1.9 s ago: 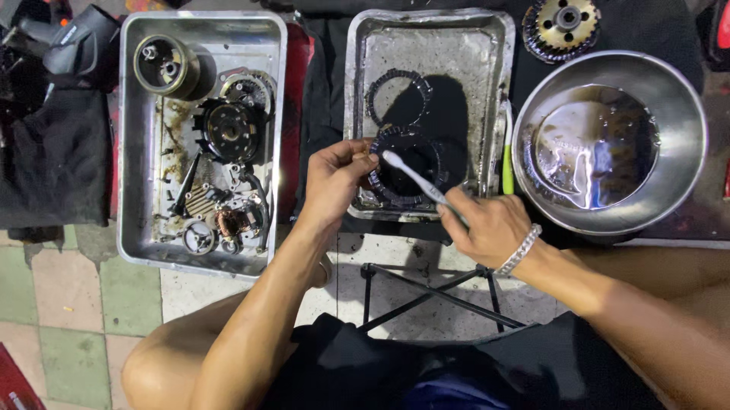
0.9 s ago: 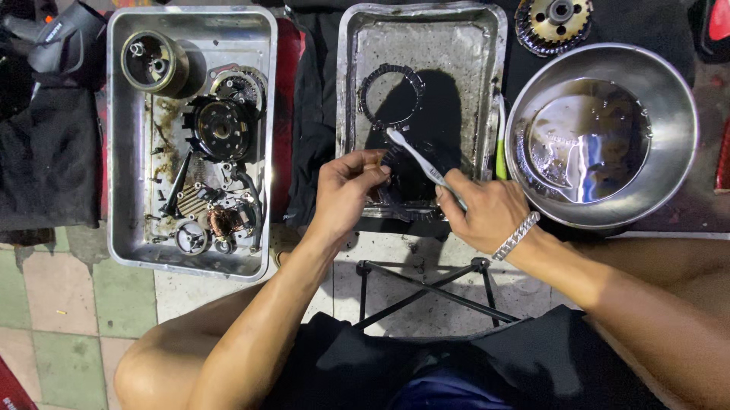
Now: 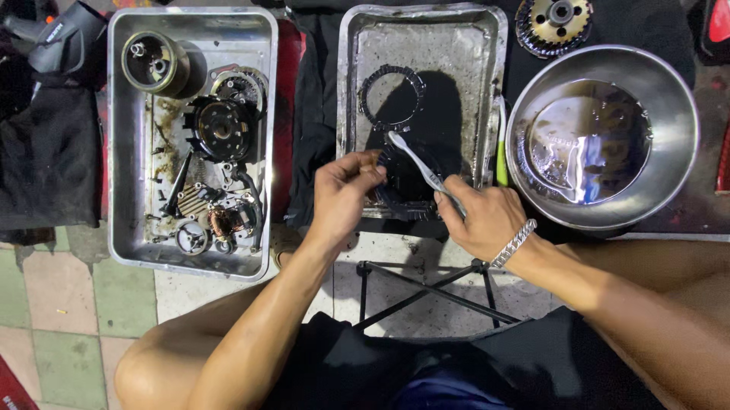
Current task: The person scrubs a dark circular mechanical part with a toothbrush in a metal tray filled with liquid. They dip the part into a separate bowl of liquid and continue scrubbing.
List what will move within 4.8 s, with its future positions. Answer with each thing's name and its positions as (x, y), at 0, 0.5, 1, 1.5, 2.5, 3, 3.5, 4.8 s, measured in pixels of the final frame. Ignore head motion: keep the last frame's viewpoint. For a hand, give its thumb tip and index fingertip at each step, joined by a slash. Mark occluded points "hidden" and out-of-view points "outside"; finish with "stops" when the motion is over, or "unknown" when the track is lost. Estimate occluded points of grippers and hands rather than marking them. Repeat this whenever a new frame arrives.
white and grey toothbrush: (431, 177) (431, 173) (434, 170) (432, 185) (431, 194) (448, 166) (460, 171) (435, 169)
dark clutch plate ring: (411, 178) (411, 181) (406, 176) (413, 182) (412, 185) (398, 158) (407, 173) (415, 175)
left hand: (381, 169)/(384, 156) (382, 169)/(381, 169) (377, 171)/(380, 157) (387, 175)/(391, 164) (392, 175)/(392, 164) (381, 174)/(369, 149) (378, 175)/(373, 167) (385, 173)/(390, 164)
right hand: (441, 193)/(452, 195) (440, 193)/(453, 197) (443, 195)/(453, 201) (440, 200)/(450, 202) (437, 209)/(449, 210) (453, 185)/(464, 190) (466, 187)/(476, 191) (443, 191)/(453, 201)

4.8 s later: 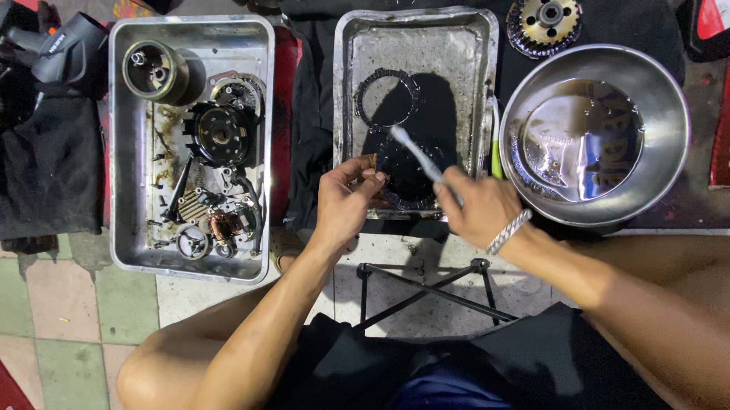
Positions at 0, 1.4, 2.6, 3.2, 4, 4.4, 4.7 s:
white and grey toothbrush: (431, 169) (425, 183) (428, 189) (428, 186) (438, 170) (428, 188) (428, 185)

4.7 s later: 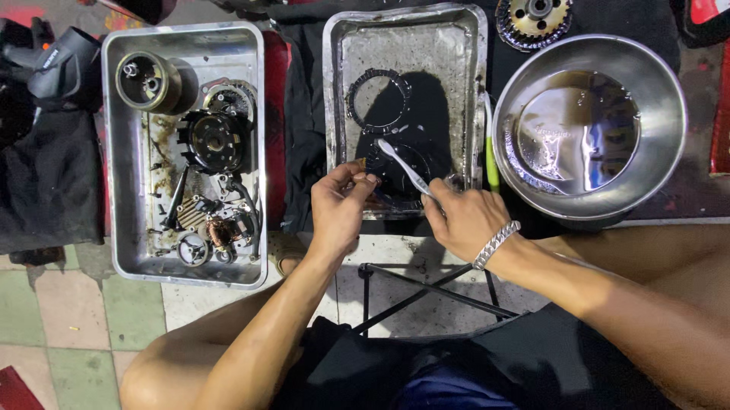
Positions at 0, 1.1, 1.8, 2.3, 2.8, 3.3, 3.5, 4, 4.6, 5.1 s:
white and grey toothbrush: (420, 183) (422, 176) (421, 179) (436, 150) (443, 174) (423, 168) (414, 184) (410, 187) stops
left hand: (373, 178)/(372, 169) (368, 178)/(369, 168) (372, 179)/(373, 167) (385, 190)/(372, 160) (367, 182)/(366, 178) (368, 174)/(368, 161) (366, 175)/(365, 161) stops
right hand: (428, 195)/(437, 193) (430, 192)/(441, 196) (428, 194)/(439, 199) (439, 167)/(449, 164) (448, 187)/(460, 186) (431, 188)/(441, 195) (423, 197)/(437, 205) (421, 199)/(432, 203) (422, 205)/(433, 204) (424, 205)/(435, 205)

